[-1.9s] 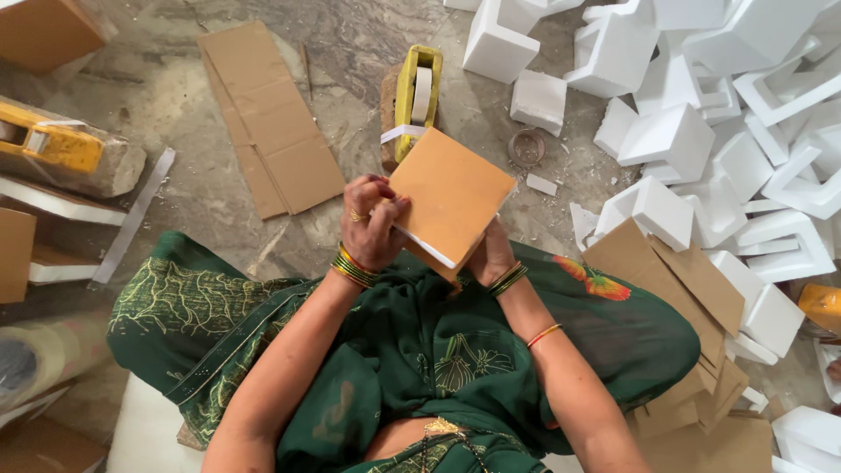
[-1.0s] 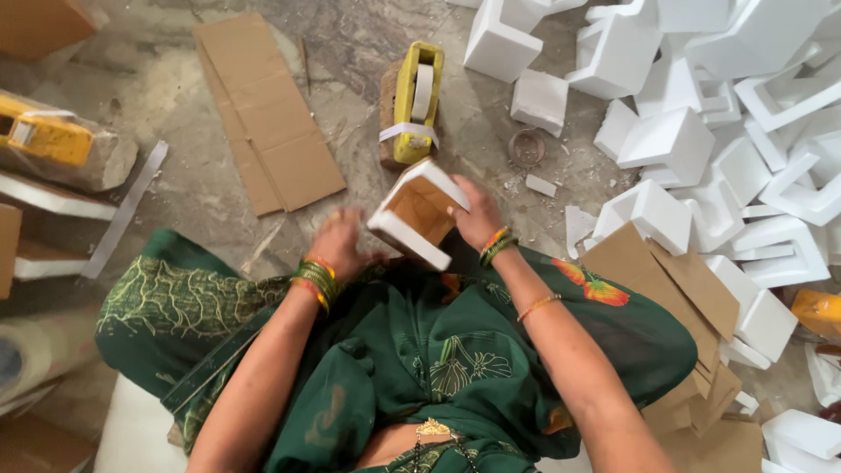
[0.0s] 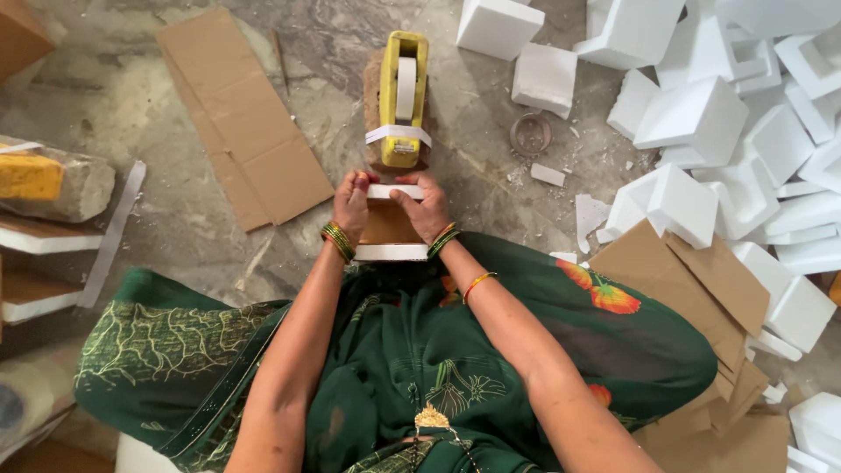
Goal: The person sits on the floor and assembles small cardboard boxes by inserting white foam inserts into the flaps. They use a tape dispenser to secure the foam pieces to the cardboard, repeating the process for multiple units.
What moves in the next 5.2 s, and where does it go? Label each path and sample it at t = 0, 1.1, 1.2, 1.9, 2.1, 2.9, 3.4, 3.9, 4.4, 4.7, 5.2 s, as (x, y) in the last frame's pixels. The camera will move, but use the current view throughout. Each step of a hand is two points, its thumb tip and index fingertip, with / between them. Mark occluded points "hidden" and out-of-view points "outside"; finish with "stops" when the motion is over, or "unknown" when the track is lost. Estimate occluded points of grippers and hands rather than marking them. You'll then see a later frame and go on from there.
cardboard-covered U-shaped foam piece: (390, 222) (386, 225) (387, 223) (392, 224) (393, 227) (414, 230) stops
left hand: (363, 177)/(375, 182) (377, 189)/(379, 182) (376, 187)/(378, 180) (397, 207)/(379, 182) (399, 209)/(379, 185) (410, 212)/(394, 186) (368, 257)/(338, 250) (104, 299)/(110, 300) (352, 208)/(349, 167) (389, 213)/(394, 193) (386, 209)/(390, 185)
right hand: (390, 194)/(399, 183) (407, 155)/(407, 152) (402, 202)/(403, 195) (418, 218)/(419, 212) (417, 173)/(415, 180) (452, 190)/(443, 177) (433, 209)/(433, 185) (433, 214)/(431, 190) (435, 211)/(438, 183) (444, 196)/(439, 167) (394, 224)/(395, 224)

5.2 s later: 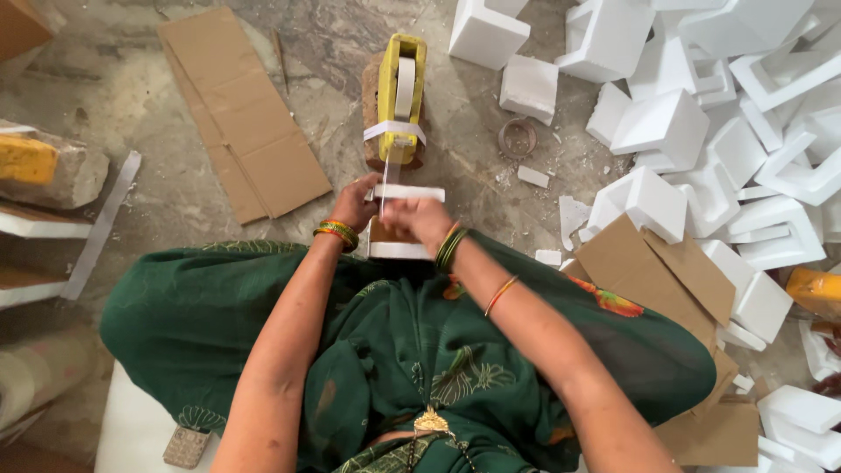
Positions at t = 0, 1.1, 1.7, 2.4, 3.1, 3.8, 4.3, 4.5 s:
cardboard-covered U-shaped foam piece: (405, 223) (402, 222) (405, 228) (410, 239) (390, 216) (391, 215) (398, 205) (396, 202)
left hand: (380, 202)/(385, 178) (393, 205)/(393, 183) (394, 202)/(383, 173) (391, 221)/(381, 198) (370, 228)/(349, 222) (377, 230)/(372, 232) (380, 221)/(369, 223) (379, 222)/(369, 224)
right hand: (388, 215)/(389, 216) (388, 215)/(393, 209) (391, 178)/(402, 172) (431, 216)/(422, 191) (391, 199)/(395, 200) (391, 265)/(394, 266) (405, 243)/(413, 231) (433, 205)/(430, 199)

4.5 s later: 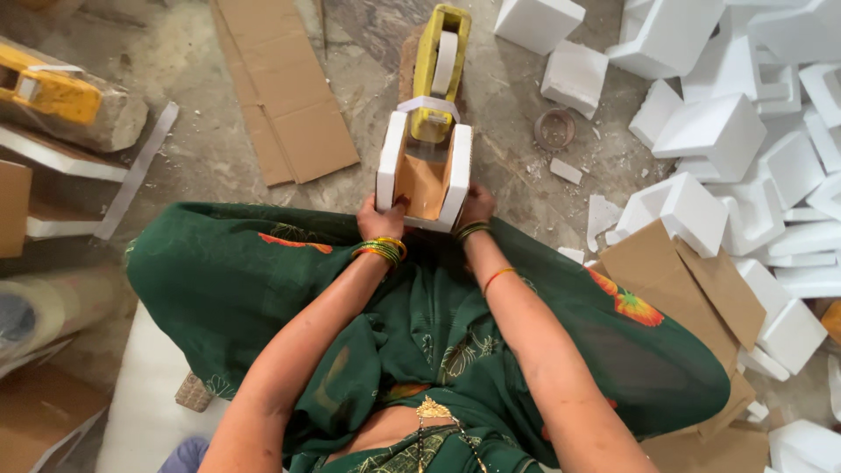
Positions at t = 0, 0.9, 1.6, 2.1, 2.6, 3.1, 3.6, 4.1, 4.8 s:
cardboard-covered U-shaped foam piece: (423, 177) (420, 219) (453, 262) (465, 258) (368, 128) (120, 109) hidden hidden hidden
white U-shaped foam insert: (537, 21) (537, 21) (537, 21) (537, 21) (537, 21) (537, 21) (580, 33) (562, 195) (562, 208)
long brown cardboard strip: (288, 83) (288, 83) (288, 83) (288, 83) (288, 83) (288, 83) (288, 83) (291, 63) outside
left hand: (404, 195)/(394, 196) (396, 241)/(373, 224) (409, 260)/(434, 239) (429, 279)/(465, 283) (335, 161)/(319, 113) (171, 99)/(122, 70) (348, 159)/(313, 135) (345, 159)/(278, 126) (247, 95)/(248, 90)
right hand: (459, 185)/(457, 179) (429, 156)/(430, 163) (473, 197)/(459, 196) (462, 227)/(475, 206) (508, 199)/(509, 199) (540, 93)/(548, 81) (555, 91)/(549, 68) (539, 243)/(523, 214) (547, 224)/(552, 193)

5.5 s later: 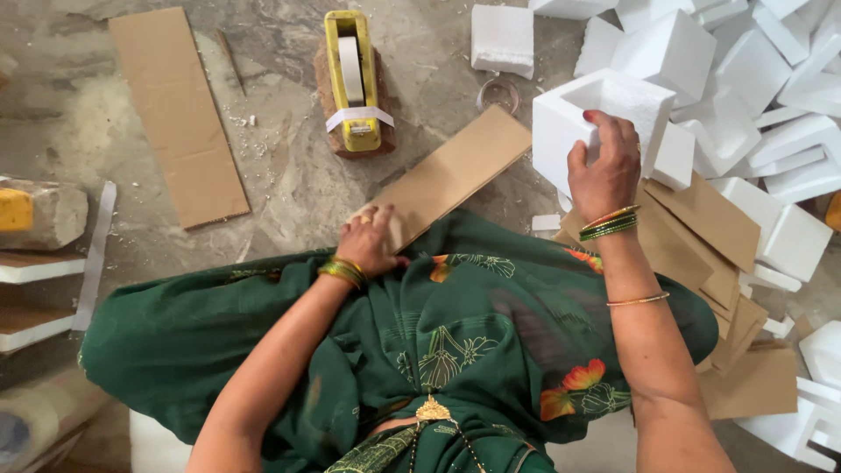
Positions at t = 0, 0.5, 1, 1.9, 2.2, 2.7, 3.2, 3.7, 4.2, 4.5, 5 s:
white U-shaped foam insert: (598, 129) (573, 132) (427, 176) (404, 185) (395, 187) (399, 194) (398, 193) (383, 209) (358, 182) (358, 181) (364, 177)
long brown cardboard strip: (444, 177) (440, 175) (370, 208) (444, 164) (412, 146) (412, 146) (410, 135) (370, 165) (363, 221) (361, 227) hidden
long brown cardboard strip: (451, 185) (449, 183) hidden hidden hidden hidden hidden (429, 134) stops
left hand: (403, 266)/(387, 205) (398, 256)/(369, 180) (368, 244)/(330, 186) (353, 194)/(365, 193) (357, 219)/(368, 177) (383, 216)/(383, 217) (379, 216)/(381, 217) (384, 233)/(382, 232) (361, 206)/(365, 208) (363, 204)/(367, 205) (367, 203)/(371, 201)
right hand: (580, 144)/(589, 116) (561, 153)/(565, 125) (413, 177)/(412, 149) (357, 192)/(375, 180) (365, 232)/(362, 205) (438, 151)/(430, 147) (440, 130)/(442, 119) (422, 172)/(420, 168) (366, 165)/(376, 147) (365, 179)/(376, 131) (385, 172)/(383, 115)

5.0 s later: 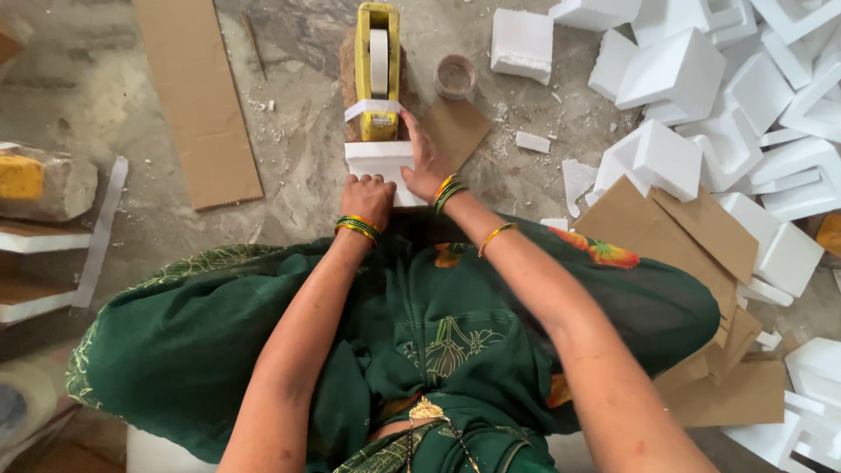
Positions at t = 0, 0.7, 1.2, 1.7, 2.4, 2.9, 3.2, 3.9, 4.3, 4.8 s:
orange-faced cardboard liner: (640, 239) (640, 239) (660, 246) (617, 193) (387, 171) (383, 170) (384, 175) stops
left hand: (382, 199)/(387, 196) (380, 206)/(388, 192) (385, 223)/(380, 203) (387, 188)/(369, 167) (362, 170)/(359, 163) (358, 175)/(355, 182) (358, 177)/(348, 175) (358, 176)/(346, 164) (358, 173)/(345, 164) (361, 166)/(344, 163)
right hand: (403, 168)/(406, 111) (622, 215)/(630, 183) (669, 281)/(682, 253) (652, 172)/(644, 176) (408, 172)/(413, 171) (403, 173)/(415, 174) (397, 171)/(412, 176) (398, 176)/(412, 182) (410, 167)/(424, 151) (396, 168)/(417, 133)

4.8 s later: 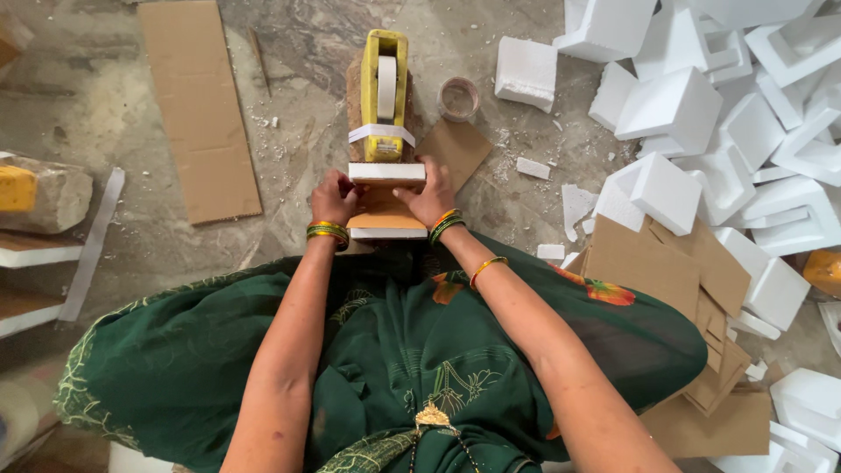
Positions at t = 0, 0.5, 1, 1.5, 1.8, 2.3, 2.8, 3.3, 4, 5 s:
white U-shaped foam insert: (388, 200) (385, 196) (386, 202) (389, 205) (393, 195) (383, 199) (388, 201) (388, 193) (377, 206) (371, 216)
long brown cardboard strip: hidden (381, 240) (368, 245) (371, 251) (376, 248) (383, 243) (386, 245) (386, 236) (377, 248) (366, 268)
left hand: (361, 187)/(345, 184) (361, 183)/(352, 179) (363, 198)/(352, 193) (368, 191)/(346, 173) (374, 197)/(353, 173) (374, 203)/(335, 162) (365, 167)/(353, 160) (351, 149)/(363, 144) (342, 161)/(351, 165) (366, 199)/(377, 178)
right hand: (398, 193)/(420, 160) (403, 190)/(435, 158) (379, 253)/(399, 200) (395, 265)/(389, 233) (385, 251)/(384, 231) (423, 192)/(432, 181) (408, 186)/(414, 167) (402, 179)/(410, 161) (384, 188)/(402, 168) (380, 131)/(390, 129)

